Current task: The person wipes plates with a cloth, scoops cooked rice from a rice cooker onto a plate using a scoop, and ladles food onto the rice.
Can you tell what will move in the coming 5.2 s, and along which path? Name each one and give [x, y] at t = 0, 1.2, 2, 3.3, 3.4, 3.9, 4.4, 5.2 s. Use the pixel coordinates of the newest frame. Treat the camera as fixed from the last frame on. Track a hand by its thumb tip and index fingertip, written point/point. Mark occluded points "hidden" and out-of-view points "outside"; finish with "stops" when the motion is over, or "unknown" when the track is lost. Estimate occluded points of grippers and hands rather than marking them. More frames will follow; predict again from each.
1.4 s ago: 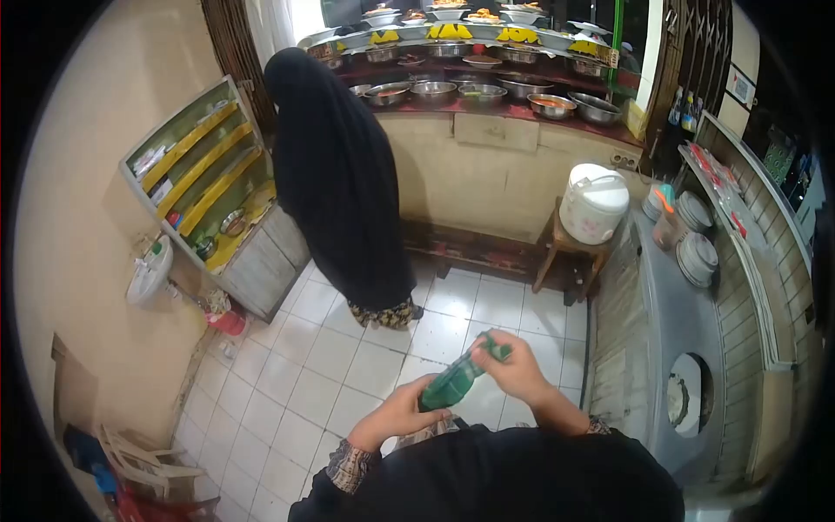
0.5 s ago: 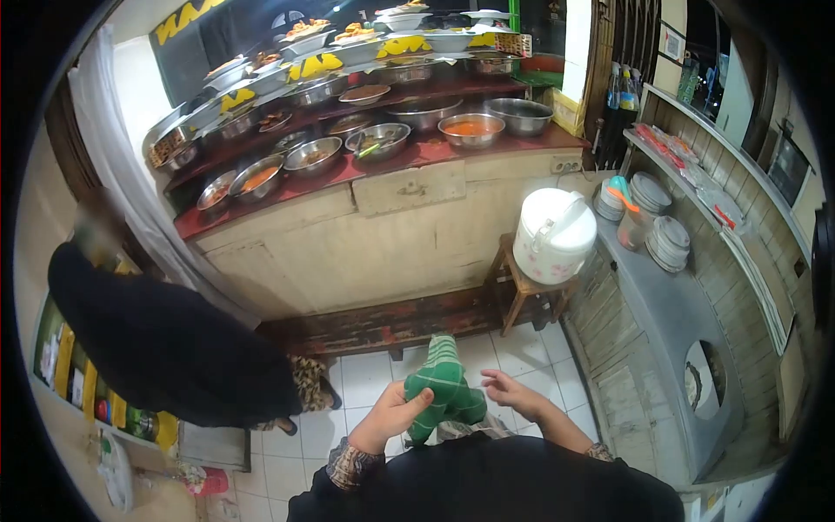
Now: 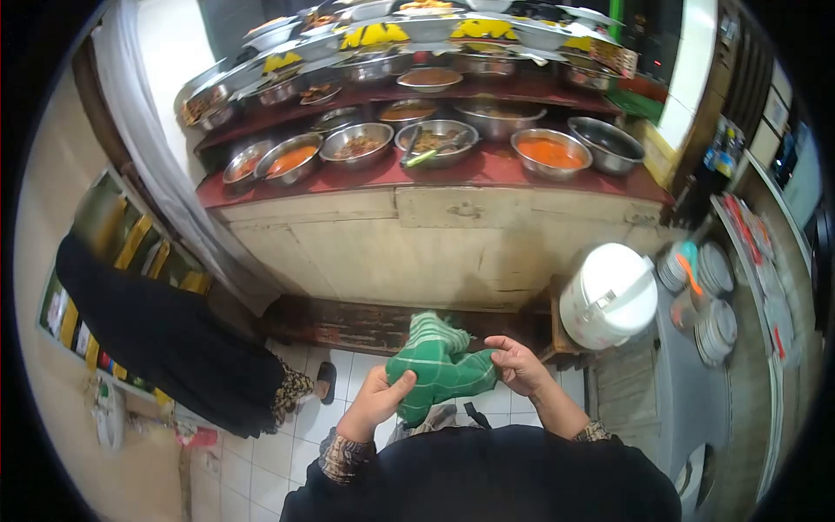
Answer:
green checked cloth: [437, 369] [388, 231] [303, 279] [321, 247] [336, 250] [424, 231] [445, 227] [317, 238]
metal ladle with dark handle: hidden [267, 158] [255, 169] [320, 113] [342, 105] [549, 124] [563, 142] [551, 154]
left hand: [411, 373]/[426, 374] [348, 244]/[344, 241] [299, 282]/[303, 268] [317, 253]/[325, 245] [331, 255]/[340, 246] [416, 238]/[424, 232] [438, 236]/[444, 227] [310, 245]/[316, 236]
right hand: [496, 355]/[489, 342] [432, 219]/[433, 207] [257, 183]/[253, 171] [351, 103]/[347, 107] [382, 93]/[375, 99] [556, 124]/[559, 128] [565, 143]/[568, 148] [532, 155]/[549, 148]

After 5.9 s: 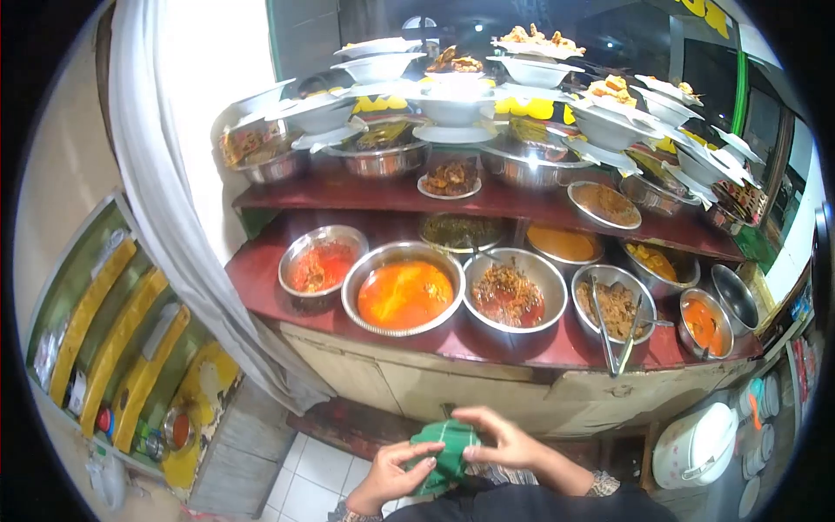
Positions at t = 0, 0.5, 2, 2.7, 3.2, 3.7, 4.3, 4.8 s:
green checked cloth: [444, 453] [474, 327] [261, 255] [313, 184] [402, 200] [407, 189] [304, 174] [296, 160]
white curtain: [176, 241] [176, 241] [176, 241] [176, 241] [176, 241] [176, 241] [145, 120] [138, 135]
left hand: [432, 462]/[442, 445] [467, 329]/[479, 306] [278, 267]/[277, 253] [278, 192]/[286, 181] [382, 189]/[396, 167] [279, 156]/[292, 166] [162, 97]/[161, 66] [137, 96]/[137, 72]
right hand: [465, 454]/[457, 416] [493, 331]/[470, 324] [374, 203]/[372, 206] [368, 181]/[398, 147] [412, 200]/[413, 198] [471, 146]/[426, 164] [348, 136]/[318, 148] [337, 126]/[307, 132]

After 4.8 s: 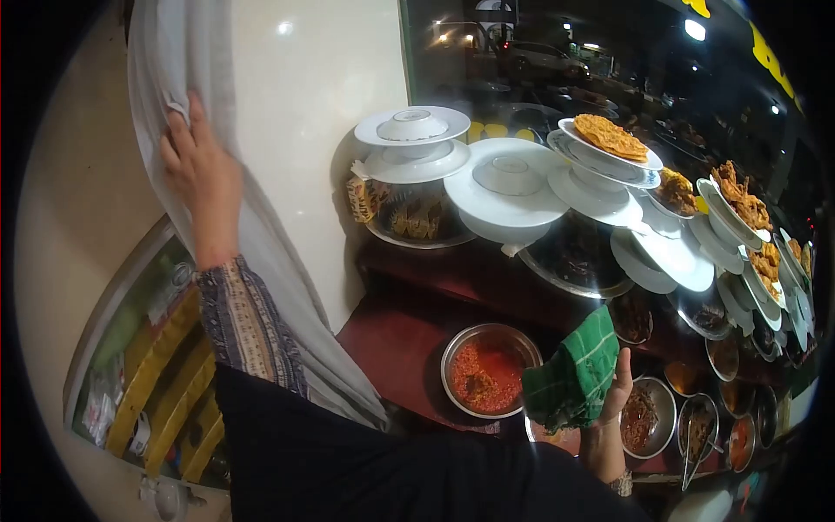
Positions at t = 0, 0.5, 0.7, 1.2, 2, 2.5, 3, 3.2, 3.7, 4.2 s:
green checked cloth: [573, 373] [513, 364] [512, 369] [533, 395] [513, 377] [449, 341] [396, 346] [393, 341] [375, 352] [342, 337]
white curtain: [215, 196] [175, 199] [183, 185] [204, 264] stops
white wide-rimmed plate: [412, 128] [412, 128] [412, 128] [409, 127] [335, 171] [309, 305] [337, 323] [336, 323] [325, 392] [325, 392]
small white bowl: [412, 123] [412, 123] [412, 123] [413, 122] [359, 162] [362, 338] [386, 350] [388, 353] [370, 360] [360, 352]
left hand: [205, 144]/[195, 94] [162, 164]/[160, 137] [178, 162]/[168, 134] [378, 131]/[383, 141] [297, 195]/[305, 181] [318, 365]/[320, 347] [359, 378]/[359, 366] [354, 373]/[347, 365] [338, 348]/[348, 355] [330, 328]/[345, 334]
right hand: [629, 348]/[591, 339] [573, 341]/[530, 330] [574, 348]/[532, 335] [597, 392]/[563, 367] [572, 358]/[536, 345] [498, 314]/[458, 311] [425, 325]/[411, 326] [400, 326]/[404, 327] [377, 344]/[384, 344] [340, 361]/[336, 335]

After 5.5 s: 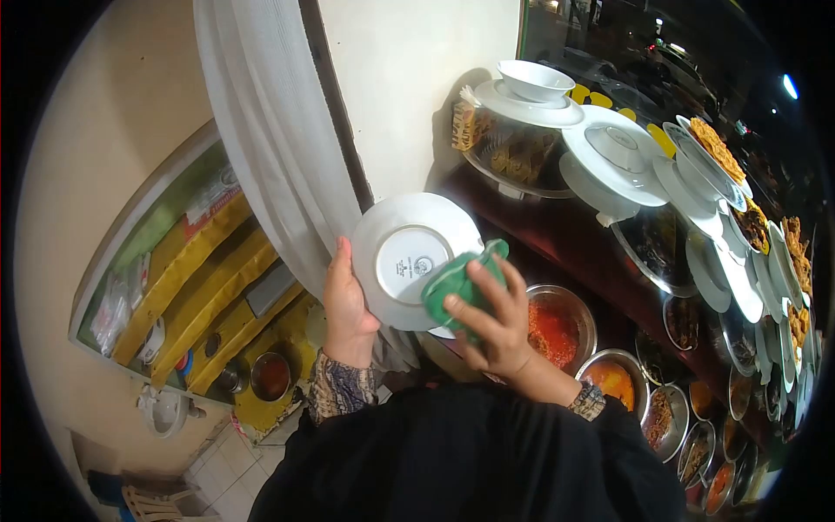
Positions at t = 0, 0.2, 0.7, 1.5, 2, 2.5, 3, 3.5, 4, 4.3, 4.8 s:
green checked cloth: [461, 283] [459, 252] [463, 241] [529, 243] [554, 202] [526, 200] [527, 176] [484, 231] [517, 325] [539, 339] [527, 330]
small white bowl: [415, 261] [438, 287] [380, 256] [412, 207] [424, 221] [429, 195] [435, 209] [427, 213] [523, 242] [552, 238] [559, 239]
left hand: [340, 238]/[379, 227] [377, 251]/[413, 253] [294, 243]/[331, 227] [309, 215]/[355, 172] [282, 198]/[364, 161] [318, 213]/[367, 166] [333, 181]/[386, 156] [363, 197]/[396, 180] [485, 225]/[504, 225] [535, 233]/[543, 239] [521, 238]/[515, 247]
right hand: [462, 327]/[450, 298] [466, 292]/[451, 256] [464, 273]/[462, 246] [501, 277]/[564, 196] [540, 231]/[573, 132] [524, 197]/[530, 164] [529, 179]/[527, 151] [480, 224]/[484, 220] [531, 299]/[518, 298] [561, 316]/[544, 307] [549, 306]/[530, 299]

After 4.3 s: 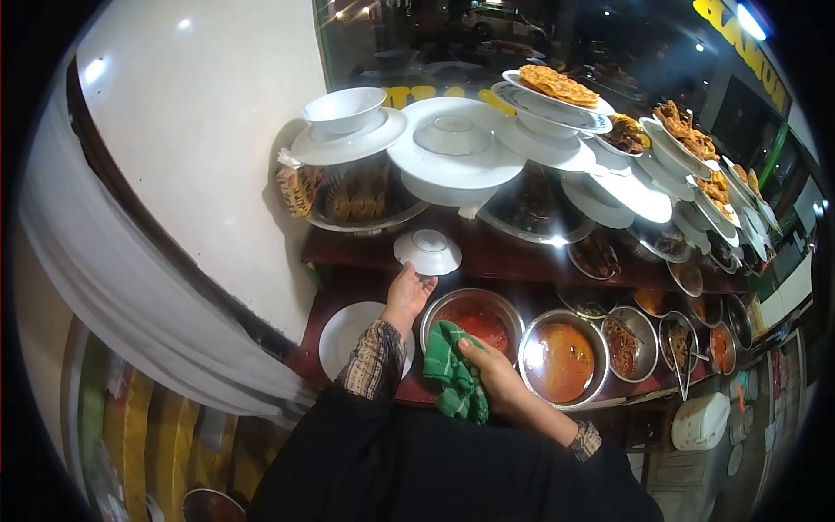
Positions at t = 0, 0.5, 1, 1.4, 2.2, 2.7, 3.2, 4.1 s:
green checked cloth: [455, 371] [440, 367] [399, 367] [384, 347] [269, 293] [351, 288] [367, 344] [420, 324]
white wide-rimmed plate: [363, 345] [363, 345] [361, 350] [335, 359] [290, 390] [217, 291] [275, 127] [339, 101]
left hand: [407, 258]/[418, 259] [396, 272]/[396, 281] [345, 369]/[327, 368] [298, 368]/[302, 362] [234, 418]/[246, 400] [172, 415]/[168, 349] [203, 185]/[224, 151] [297, 112]/[297, 109]
right hand: [464, 340]/[445, 338] [447, 336]/[427, 337] [405, 330]/[386, 341] [399, 309]/[381, 306] [288, 318]/[248, 297] [335, 277]/[362, 234] [348, 341]/[353, 304] [416, 307]/[423, 286]

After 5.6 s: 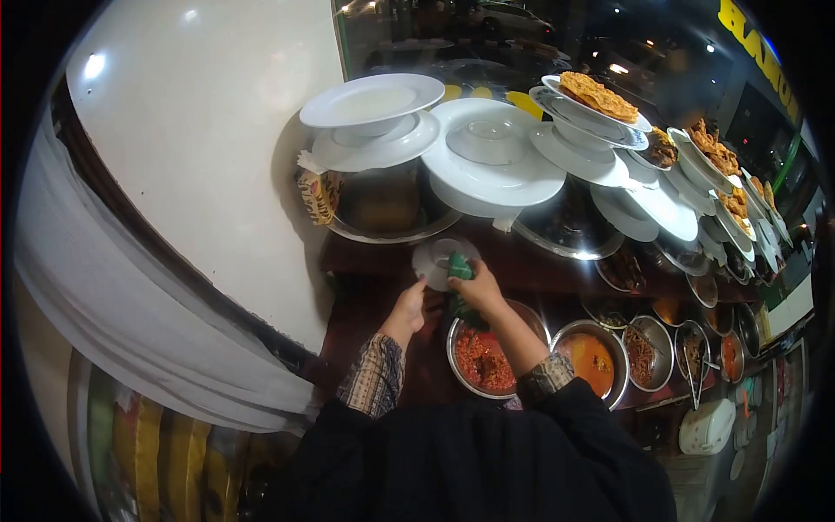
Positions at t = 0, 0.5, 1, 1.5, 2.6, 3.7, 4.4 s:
green checked cloth: [463, 287] [486, 337] [509, 382] [534, 392] [533, 379] [578, 341] [482, 106]
small white bowl: [445, 262] [392, 302] [355, 63] [364, 87] [372, 95] stops
small white bowl: [491, 140] [491, 140] [491, 140] [491, 140] [496, 142] [494, 209] [391, 365]
left hand: [425, 277]/[435, 283] [352, 309]/[358, 299] [306, 58]/[317, 58] [325, 77]/[333, 84] [498, 141]/[487, 127] [468, 211]/[487, 197] [366, 384]/[361, 358]
right hand: [451, 280]/[473, 261] [477, 320]/[465, 316] [506, 372]/[485, 354] [539, 384]/[517, 361] [544, 364]/[520, 347] [606, 329]/[571, 300] [475, 100]/[481, 87]

